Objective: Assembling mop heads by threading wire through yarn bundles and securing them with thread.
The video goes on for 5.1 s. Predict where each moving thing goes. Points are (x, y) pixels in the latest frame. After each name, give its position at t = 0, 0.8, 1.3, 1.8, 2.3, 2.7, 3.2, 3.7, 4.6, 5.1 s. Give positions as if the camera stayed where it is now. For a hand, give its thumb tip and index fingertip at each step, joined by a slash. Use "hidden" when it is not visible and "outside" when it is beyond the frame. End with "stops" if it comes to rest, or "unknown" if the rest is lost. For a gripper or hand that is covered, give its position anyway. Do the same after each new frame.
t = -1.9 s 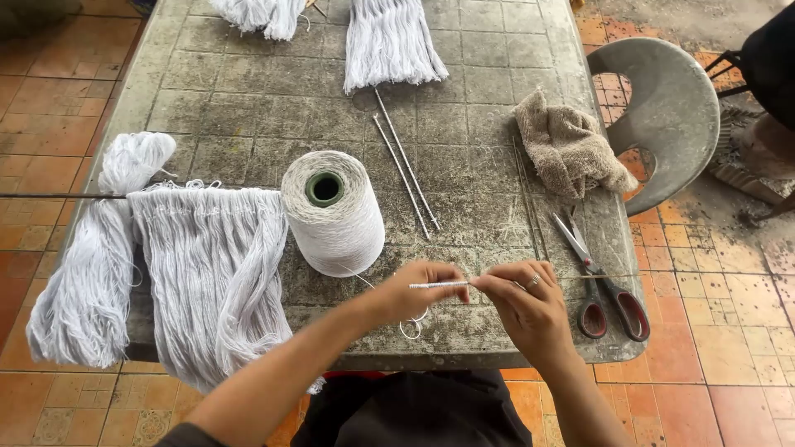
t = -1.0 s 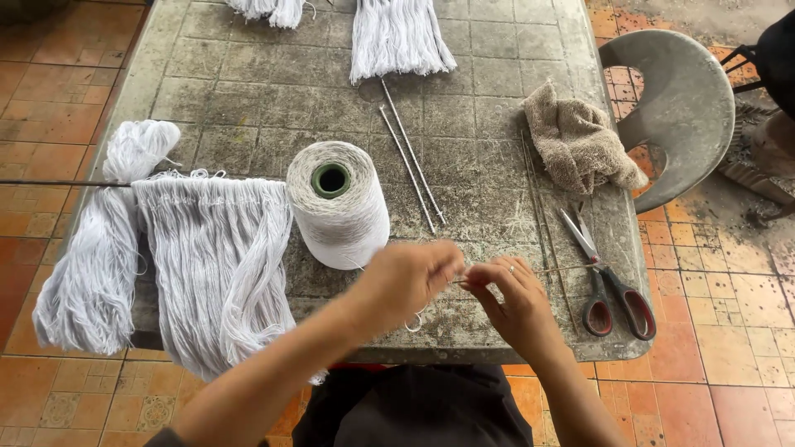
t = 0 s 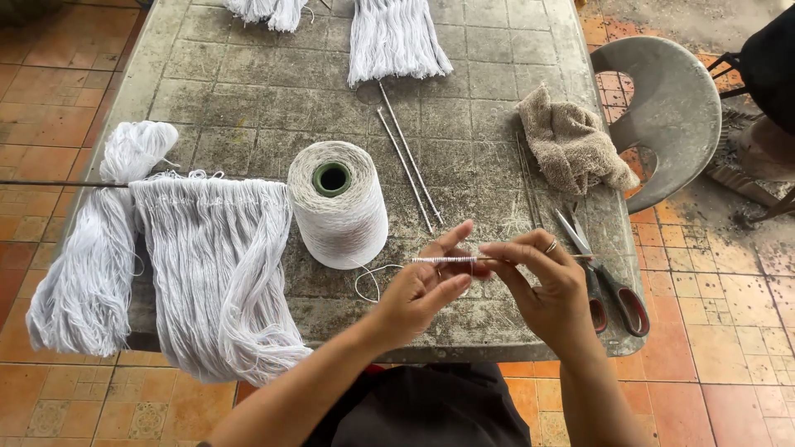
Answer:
thin wire rod partly wrapped in white thread: (502, 258) (497, 281) (514, 280) (521, 269) (542, 270) (514, 296) (476, 304) (409, 221) (443, 226) (433, 224)
left hand: (476, 276)/(475, 234) (470, 261)/(481, 269) (458, 255)/(467, 250) (476, 289)/(484, 297) (440, 260)/(441, 278) (452, 279)/(474, 258) (475, 323)/(483, 324) (441, 274)/(447, 269) (452, 274)/(451, 270) (451, 270)/(450, 264)
right hand: (493, 259)/(486, 249) (469, 285)/(475, 267) (479, 289)/(484, 277) (482, 272)/(482, 261) (493, 282)/(481, 290) (489, 310)/(486, 322) (482, 307)/(469, 302) (448, 283)/(447, 279) (450, 289)/(436, 293) (446, 288)/(437, 291)

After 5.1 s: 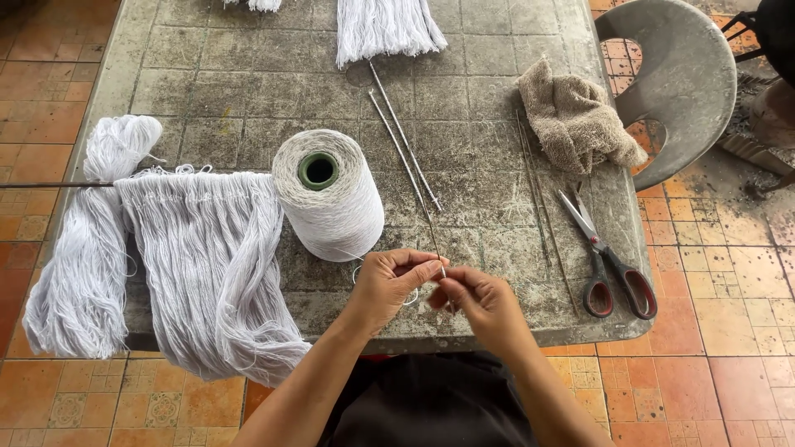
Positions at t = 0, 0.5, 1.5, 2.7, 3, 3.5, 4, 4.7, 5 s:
thin wire rod partly wrapped in white thread: (425, 214) (427, 216) (429, 230) (466, 241) (469, 243) (453, 244) (462, 245) (458, 233) (457, 232)
left hand: (445, 262)/(444, 255) (443, 261)/(442, 254) (447, 261)/(447, 256) (450, 276)/(448, 277) (453, 287)/(463, 268) (450, 292)/(458, 284) (454, 288)/(456, 282) (406, 264)/(423, 279) (443, 274)/(453, 270)
right hand: (441, 280)/(431, 283) (439, 281)/(431, 284) (455, 276)/(441, 298) (471, 265)/(455, 276) (480, 265)/(461, 281) (467, 268)/(458, 293) (466, 267)/(455, 291) stops

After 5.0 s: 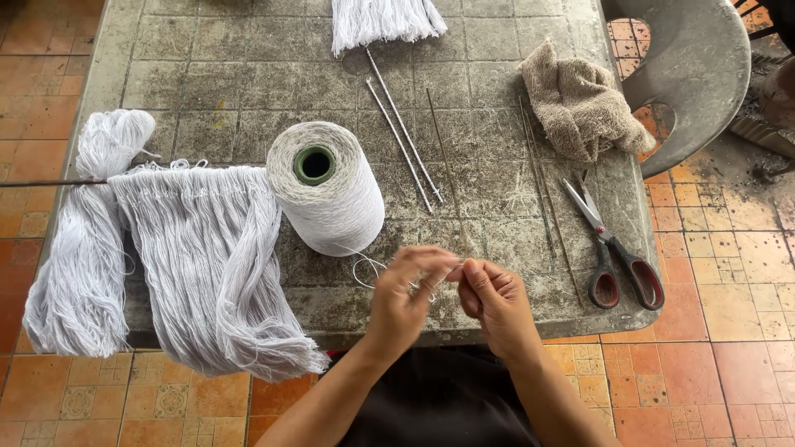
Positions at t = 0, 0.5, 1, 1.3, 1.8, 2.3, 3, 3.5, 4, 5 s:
thin wire rod partly wrapped in white thread: (458, 223) (433, 237) (427, 238) (433, 245) stops
left hand: (445, 268)/(455, 263) (462, 293)/(475, 274) (453, 280)/(454, 272) (453, 275)/(454, 270) (451, 265)/(447, 265) (455, 269)/(455, 265) (449, 272)/(452, 271) (455, 270)/(450, 262) (454, 273)/(466, 250) (450, 265)/(459, 271)
right hand: (472, 261)/(453, 280) (465, 283)/(459, 301) (461, 287)/(462, 289) (461, 276)/(452, 295) (459, 280)/(448, 302) (462, 279)/(447, 304) (441, 301)/(449, 291) (463, 286)/(455, 309) (463, 287)/(460, 312) (464, 290)/(466, 319)

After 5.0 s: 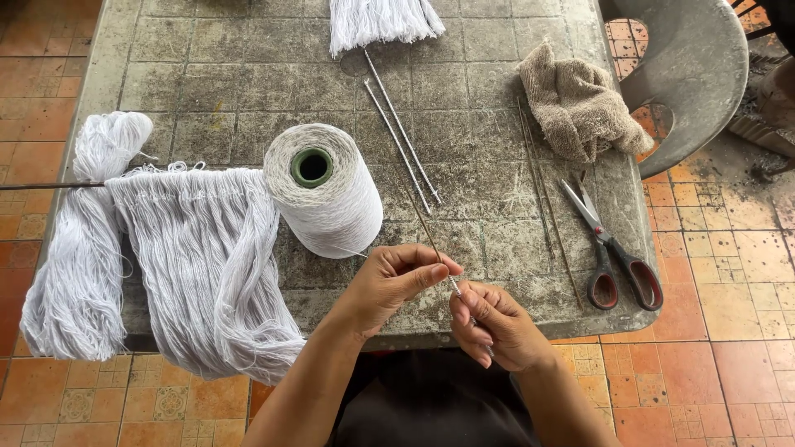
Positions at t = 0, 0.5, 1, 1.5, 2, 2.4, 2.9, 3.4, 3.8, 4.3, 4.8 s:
left hand: (448, 268)/(457, 274) (450, 272)/(457, 276) (449, 269)/(423, 277) (451, 270)/(424, 275) (459, 262)/(448, 266) (455, 257)/(448, 260) (455, 261)/(452, 262) (450, 257)/(450, 256) (456, 255)/(461, 255) (459, 258)/(456, 265) (450, 267)/(431, 272)
right hand: (463, 293)/(464, 322) (463, 296)/(464, 326) (462, 300)/(465, 327) (464, 298)/(467, 325) (441, 298)/(448, 288) (461, 272)/(447, 292) (459, 270)/(448, 291) (459, 270)/(448, 287) (464, 269)/(448, 289) (464, 274)/(454, 306) (458, 287)/(456, 317)

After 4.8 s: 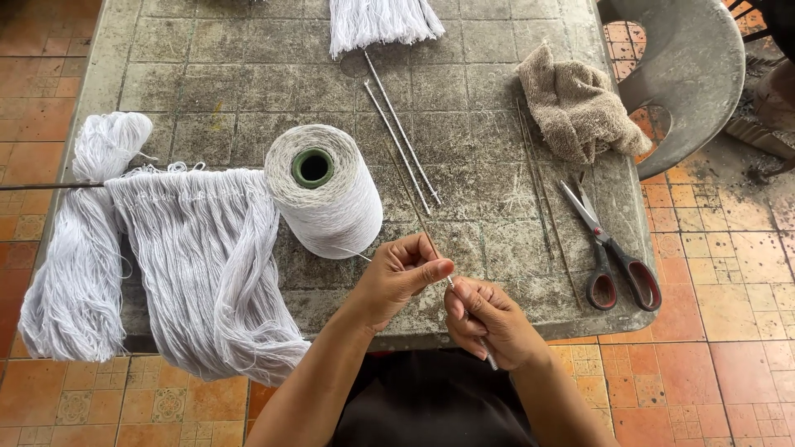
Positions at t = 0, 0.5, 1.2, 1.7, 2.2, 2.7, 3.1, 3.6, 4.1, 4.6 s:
thin wire rod partly wrapped in white thread: (437, 253) (440, 257) (447, 268) (443, 264) (446, 259) (449, 259) (449, 256) (446, 260) (442, 271) (446, 273)
left hand: (450, 266)/(431, 272) (453, 271)/(431, 275) (446, 268)/(460, 268) (441, 264)/(460, 265) (456, 269)/(448, 272) (453, 262)/(454, 258) (456, 261)/(452, 258) (453, 264)/(451, 260) (446, 264)/(434, 269) (437, 254)/(442, 245)
right hand: (458, 287)/(456, 316) (459, 292)/(464, 324) (467, 293)/(472, 325) (467, 294)/(472, 325) (442, 279)/(447, 287) (442, 283)/(454, 279) (469, 265)/(457, 291) (458, 270)/(442, 275) (459, 276)/(447, 306) (460, 279)/(458, 312)

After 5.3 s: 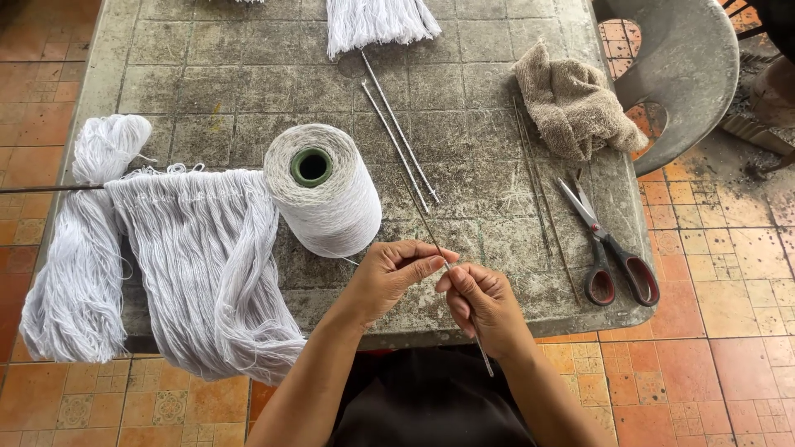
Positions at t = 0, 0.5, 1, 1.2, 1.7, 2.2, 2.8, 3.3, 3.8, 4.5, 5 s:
thin wire rod partly wrapped in white thread: (445, 263) (513, 267) (629, 242) (656, 258) (651, 246) (717, 261) (745, 294) (738, 298) (680, 272) (665, 265) (714, 264)
cone of white thread: (322, 191) (328, 199) (357, 223) stops
left hand: (446, 256)/(454, 254) (433, 286)/(436, 276) (320, 265)/(331, 261) (282, 172)/(292, 165) (332, 355)/(369, 350) (422, 238)/(434, 217) (347, 191)/(339, 172) (532, 216)/(543, 235) (354, 313)/(366, 302) (320, 169)/(313, 179) (357, 445)/(376, 431)
right hand: (457, 267)/(442, 287) (516, 262)/(505, 293) (644, 238)/(615, 267) (690, 246)/(650, 267) (668, 242)/(638, 270) (748, 262)/(696, 283) outside/(749, 301) (794, 291)/(733, 307) (690, 274)/(650, 297) (675, 270)/(633, 294) (715, 273)/(669, 297)

